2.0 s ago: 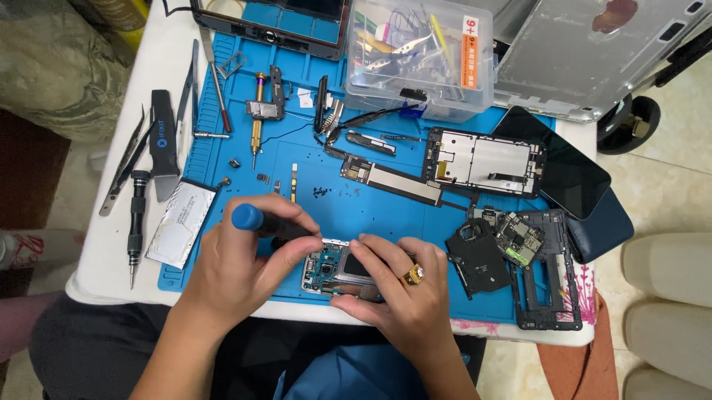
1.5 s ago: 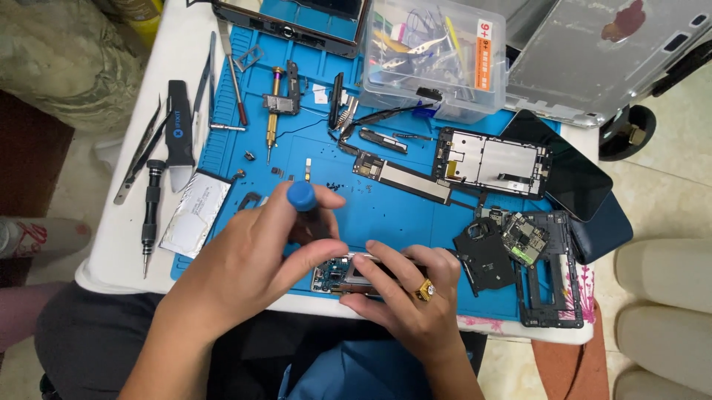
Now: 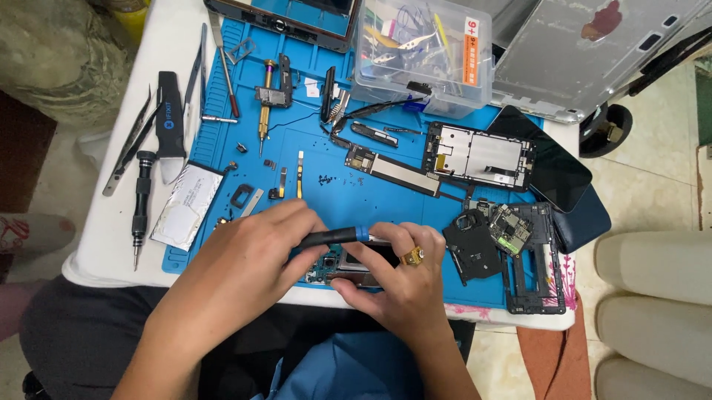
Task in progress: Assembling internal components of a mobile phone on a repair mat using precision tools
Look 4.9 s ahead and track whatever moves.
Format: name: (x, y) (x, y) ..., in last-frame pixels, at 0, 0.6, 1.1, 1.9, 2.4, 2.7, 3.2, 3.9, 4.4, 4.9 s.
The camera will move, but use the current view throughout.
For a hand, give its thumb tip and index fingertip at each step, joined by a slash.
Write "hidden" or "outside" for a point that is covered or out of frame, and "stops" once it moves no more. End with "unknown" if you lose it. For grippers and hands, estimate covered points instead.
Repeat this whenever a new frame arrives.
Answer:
black screwdriver with blue cap: (327, 237) (332, 239) (328, 214) (320, 208) (320, 208) (320, 207) (332, 223) (396, 277) (404, 289) (407, 288)
teal phone motherboard: (332, 268) (338, 272) (344, 266) (344, 268) (344, 268) (345, 268) (364, 272) (476, 283) stops
left hand: (320, 255)/(314, 245) (329, 255)/(321, 247) (341, 228)/(332, 231) (334, 226)/(324, 226) (334, 226)/(326, 224) (334, 226)/(325, 227) (359, 233)/(350, 236) (391, 292)/(405, 270) (400, 300)/(406, 275) (402, 302)/(402, 281)
right hand: (332, 276)/(350, 247) (332, 293)/(356, 245) (351, 285)/(365, 233) (395, 274)/(399, 266) (395, 275)/(397, 263) (398, 273)/(397, 266) (378, 283)/(380, 262) (421, 291)/(431, 273) (418, 298)/(430, 271) (416, 297)/(426, 273)

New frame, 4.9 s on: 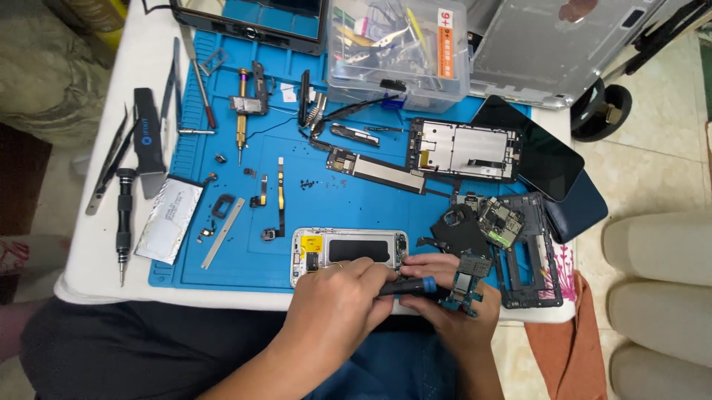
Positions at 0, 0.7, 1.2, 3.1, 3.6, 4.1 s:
black screwdriver with blue cap: (397, 287) (403, 284) (173, 156) (148, 168) stops
teal phone motherboard: (464, 284) (462, 282) (472, 269) (463, 259) (458, 257) (445, 259)
left hand: (389, 302)/(387, 281) (389, 295)/(377, 286) (180, 187)/(175, 148) (434, 51)/(436, 61) unknown
right hand: (397, 297)/(407, 272) (399, 289)/(405, 275) (439, 278)/(435, 254) (429, 271)/(439, 241) (426, 266)/(430, 238) (417, 267)/(418, 244)

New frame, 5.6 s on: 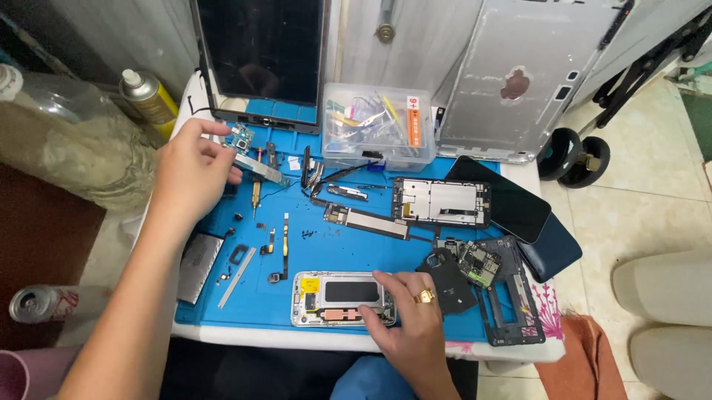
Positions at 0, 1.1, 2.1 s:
silver phone chassis: (345, 299) (339, 299) (300, 230)
left hand: (225, 150)/(228, 137) (217, 211)/(227, 213) (282, 245)/(287, 243)
right hand: (363, 303)/(378, 273) (336, 331)/(354, 268) (313, 211)/(289, 205)

